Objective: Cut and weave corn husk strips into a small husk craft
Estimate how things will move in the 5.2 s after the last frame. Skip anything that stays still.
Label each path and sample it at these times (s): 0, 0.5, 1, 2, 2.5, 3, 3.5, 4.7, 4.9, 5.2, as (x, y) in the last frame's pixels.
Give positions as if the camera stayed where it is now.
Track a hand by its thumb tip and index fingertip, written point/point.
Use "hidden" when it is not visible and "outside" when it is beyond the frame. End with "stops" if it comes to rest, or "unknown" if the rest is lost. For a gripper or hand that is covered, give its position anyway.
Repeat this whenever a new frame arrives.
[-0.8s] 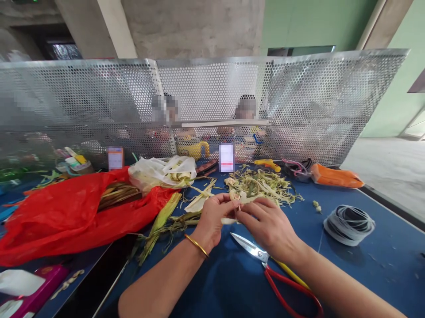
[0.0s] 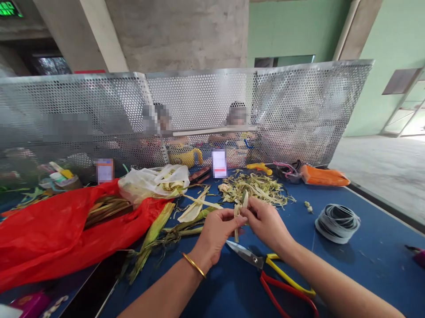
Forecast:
left hand: (252, 216)/(247, 215) (237, 207)/(234, 208) (238, 210)/(237, 209) (246, 211)/(242, 212) (248, 213)/(244, 212) (246, 212)/(241, 213) (245, 217)/(244, 215) (244, 215)/(245, 211) (245, 214)/(245, 212) (247, 216)/(246, 213)
right hand: (243, 209)/(250, 217) (245, 211)/(241, 209) (246, 216)/(239, 211) (244, 215)/(255, 223) (244, 217)/(252, 224) (243, 214)/(252, 224) (243, 215)/(250, 226) (241, 214)/(246, 208) (240, 213)/(243, 209) (240, 210)/(241, 209)

